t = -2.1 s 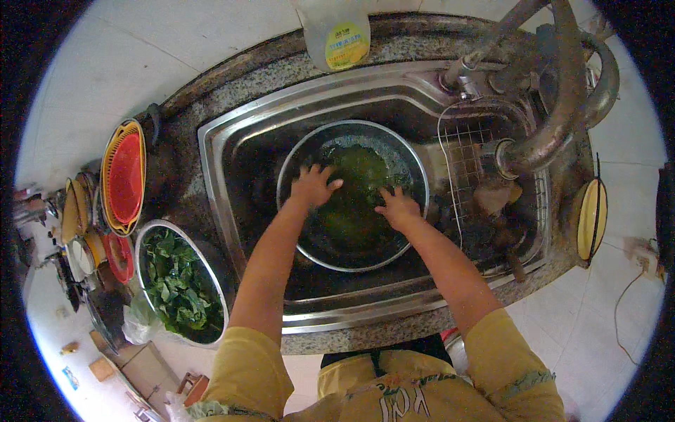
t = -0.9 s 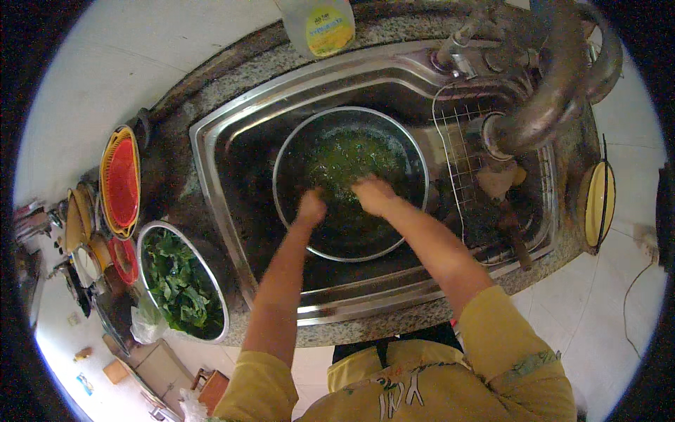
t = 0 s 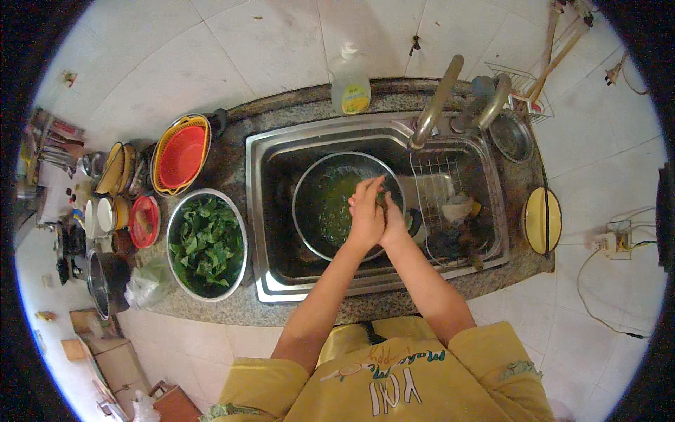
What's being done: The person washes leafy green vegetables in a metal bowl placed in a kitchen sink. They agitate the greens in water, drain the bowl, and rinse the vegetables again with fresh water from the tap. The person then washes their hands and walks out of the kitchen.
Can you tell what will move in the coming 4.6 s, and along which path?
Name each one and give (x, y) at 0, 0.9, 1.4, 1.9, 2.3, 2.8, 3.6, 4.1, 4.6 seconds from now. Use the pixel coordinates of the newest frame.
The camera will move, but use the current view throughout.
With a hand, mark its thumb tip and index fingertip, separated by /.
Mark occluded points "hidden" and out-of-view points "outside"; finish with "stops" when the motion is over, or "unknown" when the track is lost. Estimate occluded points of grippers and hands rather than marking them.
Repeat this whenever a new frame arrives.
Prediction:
large dark two-handled pot: (346, 206) (346, 206) (346, 206) (346, 206) (346, 206) (346, 206) (348, 210) (343, 201) (345, 187)
handful of green leaf scraps: (381, 202) (210, 209) (188, 225) hidden hidden hidden hidden hidden hidden
left hand: (378, 202)/(385, 188) (216, 210)/(213, 192) (197, 239)/(191, 216) (351, 229)/(354, 228) (382, 237)/(381, 232) (333, 235)/(325, 224) (287, 187)/(280, 178) (342, 127)/(330, 122) (375, 97)/(355, 87)
right hand: (385, 189)/(363, 188) (396, 202)/(391, 202) (406, 185)/(387, 188) (410, 210)/(403, 211) (405, 251)/(411, 248) (401, 243)/(413, 239) (407, 230)/(403, 234) (391, 239)/(385, 239) (373, 238)/(366, 236)

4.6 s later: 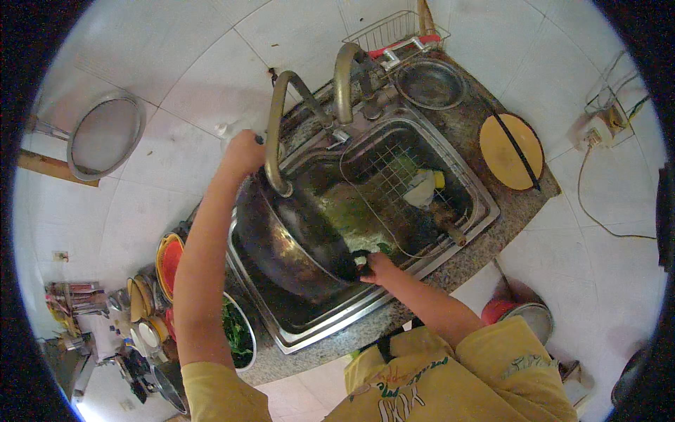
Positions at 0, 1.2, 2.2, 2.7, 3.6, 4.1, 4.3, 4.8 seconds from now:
large dark two-handled pot: (301, 232) (364, 226) (409, 199) (468, 194) (421, 193) (436, 199) (432, 202) (429, 177)
grey-brown dishcloth: (420, 190) hidden hidden hidden (312, 263) (316, 266) (317, 267) (313, 276)
left hand: (270, 149)/(253, 149) (261, 209)/(261, 193) (314, 202)/(325, 193) (424, 201)/(417, 193) (305, 257)/(300, 246) (302, 239)/(307, 250) (304, 241)/(307, 254) (296, 249)/(304, 260)
right hand: (363, 255)/(356, 257) (464, 234)/(471, 225) (531, 214)/(517, 205) (598, 230)/(581, 216) (524, 215)/(516, 215) (525, 233)/(525, 238) (523, 234)/(523, 237) (523, 202)/(516, 191)

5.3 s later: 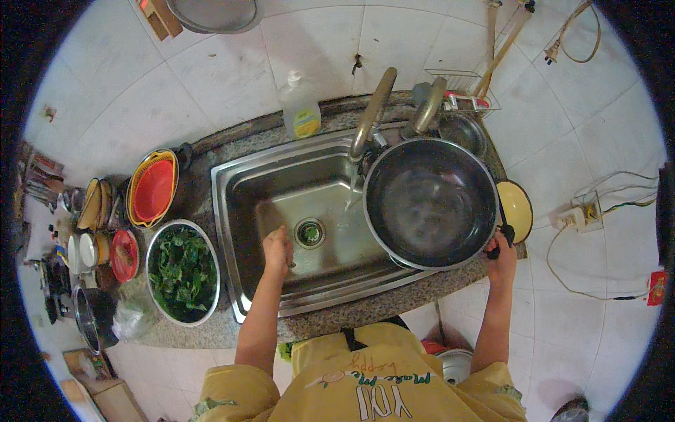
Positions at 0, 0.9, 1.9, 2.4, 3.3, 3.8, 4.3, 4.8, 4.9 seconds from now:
steel bowl of leafy greens: (182, 272) (182, 272) (182, 272) (182, 272) (182, 272) (183, 274) (279, 269) (318, 238) (320, 230)
grey-brown dishcloth: (289, 254) (347, 180) (287, 238) (301, 241) (251, 307) (204, 287) (168, 269) (192, 283) (196, 283)
chrome tap lever: hidden (387, 139) (369, 139) stops
left hand: (283, 226)/(285, 237) (362, 178)/(359, 176) (280, 213)/(288, 225) (295, 239)/(289, 235) (262, 321)/(250, 308) (197, 307)/(180, 303) (179, 267)/(161, 263) (198, 288)/(187, 274) (193, 276)/(180, 265)
right hand: (498, 232)/(496, 234) (398, 148)/(388, 138) (369, 141)/(374, 139) (319, 245)/(316, 230) (315, 255)/(311, 256) (219, 274)/(228, 263) (343, 287)/(341, 275) (358, 266)/(363, 263) (352, 257)/(358, 253)

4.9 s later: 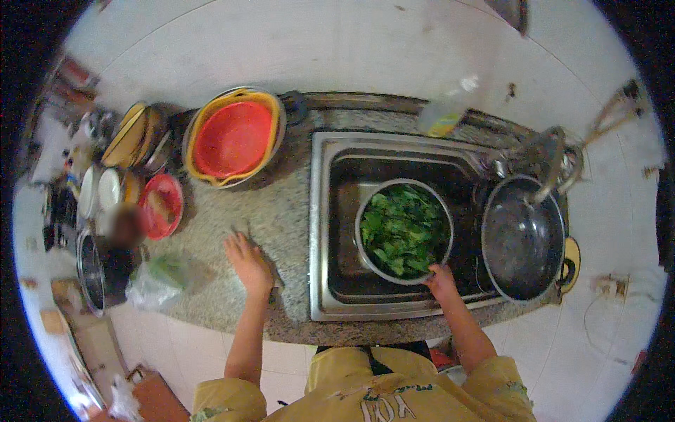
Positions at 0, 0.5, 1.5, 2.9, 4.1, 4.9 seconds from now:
large dark two-handled pot: (522, 238) (522, 238) (415, 288) (281, 258) stops
left hand: (256, 250)/(241, 233) (351, 250)/(355, 238) (337, 320)/(330, 308) (250, 342)/(244, 332) outside/(288, 419) (127, 358)/(124, 352)
right hand: (430, 266)/(432, 263) (425, 257)/(435, 252) (503, 302)/(500, 289) (487, 202)/(493, 183) (423, 300)/(424, 288) (114, 361)/(111, 354)

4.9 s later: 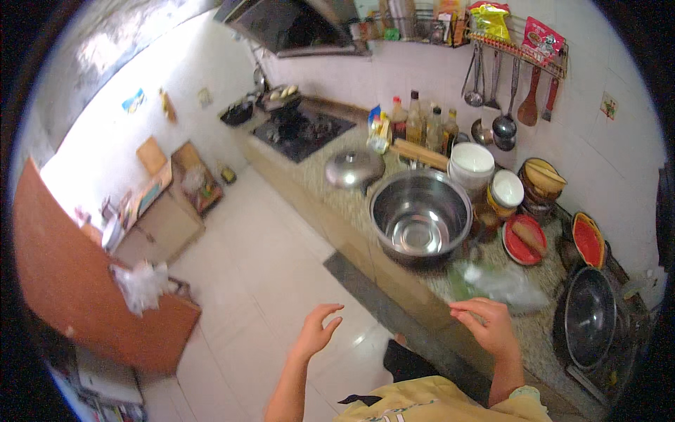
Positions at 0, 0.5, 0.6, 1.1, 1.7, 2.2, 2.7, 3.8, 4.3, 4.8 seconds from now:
blue and white salt bag: (374, 118) (374, 118) (365, 116) (363, 103) (463, 255) outside (582, 410) (611, 337) (615, 328) (605, 339)
left hand: (341, 317)/(342, 307) (359, 124)/(357, 125) (363, 113)/(359, 114) (365, 101)/(362, 102) (467, 217)/(473, 211) outside outside/(581, 413) (613, 349)/(610, 338) (617, 342)/(614, 330) (609, 352)/(603, 342)
right hand: (456, 315)/(452, 305) (489, 227)/(491, 225) (479, 239)/(481, 242) (428, 247)/(433, 251) (403, 295)/(457, 315) outside unknown

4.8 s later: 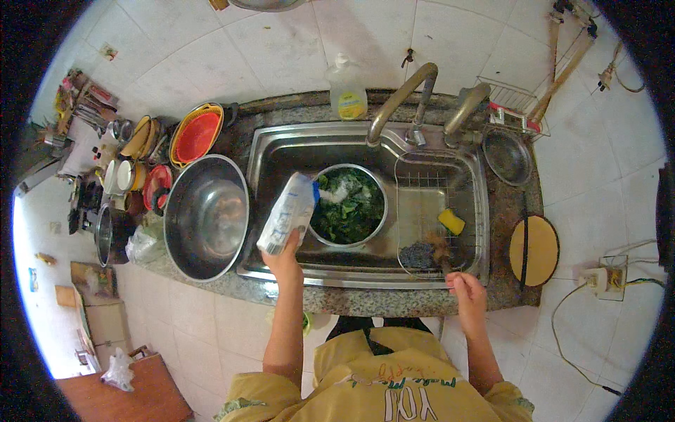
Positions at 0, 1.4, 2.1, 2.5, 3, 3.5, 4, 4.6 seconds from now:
steel bowl of leafy greens: (346, 205) (346, 205) (346, 205) (346, 205) (346, 205) (346, 205) (361, 211) (365, 205)
blue and white salt bag: (289, 213) (215, 347) (122, 250) (143, 206) (140, 207) (140, 207) hidden hidden
left hand: (299, 232)/(279, 222) (204, 373)/(212, 336) (130, 255)/(127, 254) (152, 210)/(148, 215) (132, 206)/(123, 204) (315, 265)/(319, 249) (317, 226)/(315, 213) (334, 187)/(331, 178)
right hand: (455, 278)/(450, 276) (233, 370)/(226, 348) (290, 264)/(287, 261) (430, 221)/(430, 217) (415, 175)/(420, 144) (379, 204)/(379, 196) (369, 253)/(374, 247) (373, 234)/(389, 224)

